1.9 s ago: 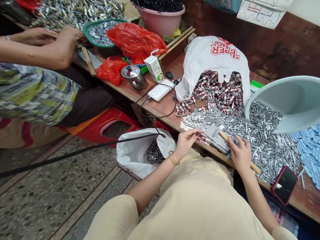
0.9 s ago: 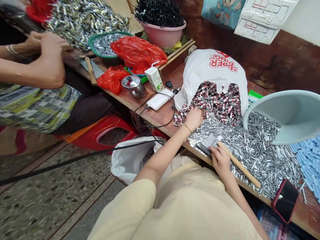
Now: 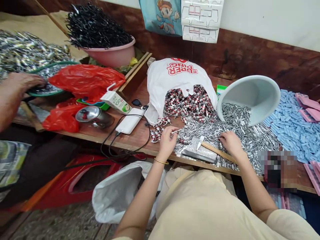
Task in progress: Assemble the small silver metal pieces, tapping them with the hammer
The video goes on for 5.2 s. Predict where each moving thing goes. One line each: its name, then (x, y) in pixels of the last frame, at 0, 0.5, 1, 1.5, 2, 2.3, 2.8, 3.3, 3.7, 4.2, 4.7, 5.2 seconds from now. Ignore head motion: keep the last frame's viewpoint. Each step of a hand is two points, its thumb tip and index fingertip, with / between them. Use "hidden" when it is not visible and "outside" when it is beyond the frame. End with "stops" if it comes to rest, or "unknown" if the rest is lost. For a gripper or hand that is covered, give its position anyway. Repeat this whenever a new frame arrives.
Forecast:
red and silver keychain clasp: (176, 131) (179, 142) (177, 139) (179, 138) (178, 141) (175, 144) (175, 141) (186, 144) (194, 147) (196, 151) (197, 150) (197, 155)
small silver metal lever: hidden hidden hidden (233, 131) (226, 138) (209, 143) (201, 144) (202, 145) (201, 148) (197, 149) (201, 147) hidden
left hand: (176, 134)/(179, 130) (180, 143)/(184, 137) (178, 141)/(181, 137) (179, 139)/(182, 136) (180, 141)/(177, 138) (178, 143)/(177, 143) (176, 142)/(178, 136) (188, 147)/(186, 142) (194, 149)/(191, 147) (198, 155)/(195, 144) (198, 153)/(197, 149) (195, 156)/(197, 152)
right hand: (221, 137)/(220, 139) (221, 139)/(220, 139) (224, 137)/(223, 139) (233, 133)/(230, 132) (225, 139)/(223, 136) (209, 145)/(206, 142) (202, 148)/(200, 146) (204, 148)/(201, 146) (203, 150)/(200, 148) (199, 152)/(196, 151) (204, 149)/(200, 147) (204, 151)/(198, 154)

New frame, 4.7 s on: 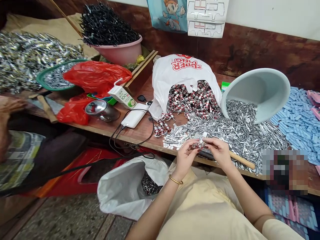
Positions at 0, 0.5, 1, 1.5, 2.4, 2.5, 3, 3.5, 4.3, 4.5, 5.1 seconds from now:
red and silver keychain clasp: (198, 145) (198, 149) (201, 149) (201, 152) (206, 158) (206, 160) (208, 158) (213, 162) (193, 154) (189, 152) (187, 152)
thin silver metal pin: hidden hidden hidden hidden hidden hidden hidden hidden hidden (224, 132) (188, 146)
left hand: (199, 148)/(199, 144) (196, 151)/(199, 147) (199, 151)/(203, 147) (198, 152)/(203, 149) (201, 159)/(204, 159) (202, 161)/(205, 160) (207, 158)/(208, 157) (213, 162)/(213, 161) (190, 152)/(188, 151) (186, 150)/(184, 150) (186, 149)/(183, 148)
right hand: (206, 145)/(202, 142) (206, 146)/(200, 148) (207, 146)/(204, 149) (207, 149)/(204, 152) (209, 159)/(207, 154) (209, 162)/(206, 156) (213, 158)/(209, 156) (219, 161)/(215, 159) (223, 134)/(222, 135) (226, 133)/(222, 132) (192, 144)/(191, 146)

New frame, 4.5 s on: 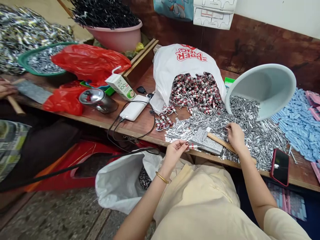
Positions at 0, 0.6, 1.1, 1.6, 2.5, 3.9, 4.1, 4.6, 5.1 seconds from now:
thin silver metal pin: (226, 127) (192, 140) (187, 141) (188, 141) (195, 138) hidden hidden hidden hidden
right hand: (228, 129)/(224, 128) (196, 138)/(194, 140) (188, 141)/(188, 143) (189, 141)/(189, 143) (199, 134)/(201, 137) (192, 140)/(187, 143) (191, 141)/(189, 142) stops

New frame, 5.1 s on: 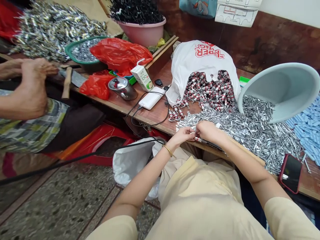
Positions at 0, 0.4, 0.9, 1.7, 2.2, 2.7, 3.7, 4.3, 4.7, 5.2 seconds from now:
small hammer with wooden handle: (241, 147) (238, 144) (232, 147) (229, 147) (229, 146) (239, 141) stops
red and silver keychain clasp: (198, 138) (198, 137) (199, 138) (198, 138) (199, 139) (197, 136) (211, 137) (208, 137) (208, 137) (211, 136)
small silver metal piece: hidden hidden hidden hidden hidden hidden (255, 123) (210, 135) hidden hidden
left hand: (199, 136)/(194, 134) (198, 135)/(194, 135) (198, 135)/(194, 135) (198, 135)/(194, 135) (195, 135)/(196, 133) (197, 134)/(196, 134) (206, 137)/(208, 136) (207, 137)/(207, 138) (207, 137)/(208, 136) (207, 135)/(206, 136)
right hand: (199, 132)/(198, 133) (223, 137)/(225, 132) (218, 143)/(212, 135) (218, 144)/(209, 134) (217, 143)/(208, 133) (230, 137)/(222, 128) (256, 124)/(253, 124) (213, 134)/(210, 137) (212, 134)/(208, 138) (214, 136)/(213, 132)

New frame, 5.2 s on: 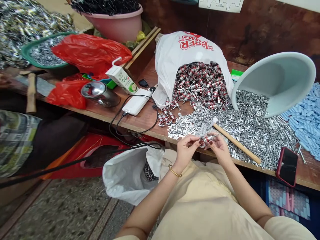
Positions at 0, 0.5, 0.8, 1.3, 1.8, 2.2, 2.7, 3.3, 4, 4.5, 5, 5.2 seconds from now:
red and silver keychain clasp: (206, 141) (208, 148) (211, 153) (214, 151) (209, 144) (208, 142) (212, 146) (198, 142) (193, 141) stops
small silver metal piece: hidden hidden hidden (219, 149) (250, 127) hidden hidden hidden hidden hidden hidden hidden
thin silver metal pin: hidden hidden hidden hidden hidden hidden (226, 138) (213, 133) (193, 134) hidden hidden hidden
left hand: (201, 140)/(201, 140) (206, 150)/(206, 151) (210, 155)/(211, 156) (211, 152)/(215, 151) (205, 143)/(206, 142) (206, 140)/(206, 140) (209, 143)/(209, 143) (196, 141)/(195, 140) (190, 139)/(190, 137) stops
right hand: (209, 141)/(207, 135) (210, 150)/(208, 145) (215, 153)/(213, 148) (217, 152)/(216, 150) (245, 130)/(244, 126) (251, 127)/(248, 128) (227, 140)/(226, 139) (214, 133)/(214, 133) (194, 135)/(192, 138) stops

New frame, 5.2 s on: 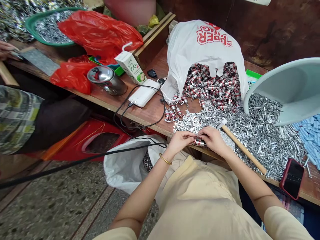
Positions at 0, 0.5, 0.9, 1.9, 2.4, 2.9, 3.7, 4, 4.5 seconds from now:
red and silver keychain clasp: (198, 142) (198, 142) (198, 142) (199, 142) (199, 142) (198, 142) (199, 144) (203, 142) (209, 153)
thin silver metal pin: hidden (204, 134) (202, 136) (202, 135) (201, 136) (205, 135) (211, 134) hidden hidden
left hand: (197, 139)/(197, 138) (197, 140)/(196, 138) (197, 140)/(196, 138) (197, 139)/(196, 137) (197, 139)/(196, 137) (197, 139)/(196, 138) (196, 139)/(196, 138) (200, 141)/(202, 139) (201, 152)/(208, 153)
right hand: (201, 136)/(199, 139) (204, 134)/(203, 135) (203, 136)/(201, 137) (203, 135)/(201, 137) (201, 135)/(200, 137) (201, 136)/(198, 140) (212, 134)/(208, 135) (208, 145)/(206, 141) (213, 156)/(209, 152)

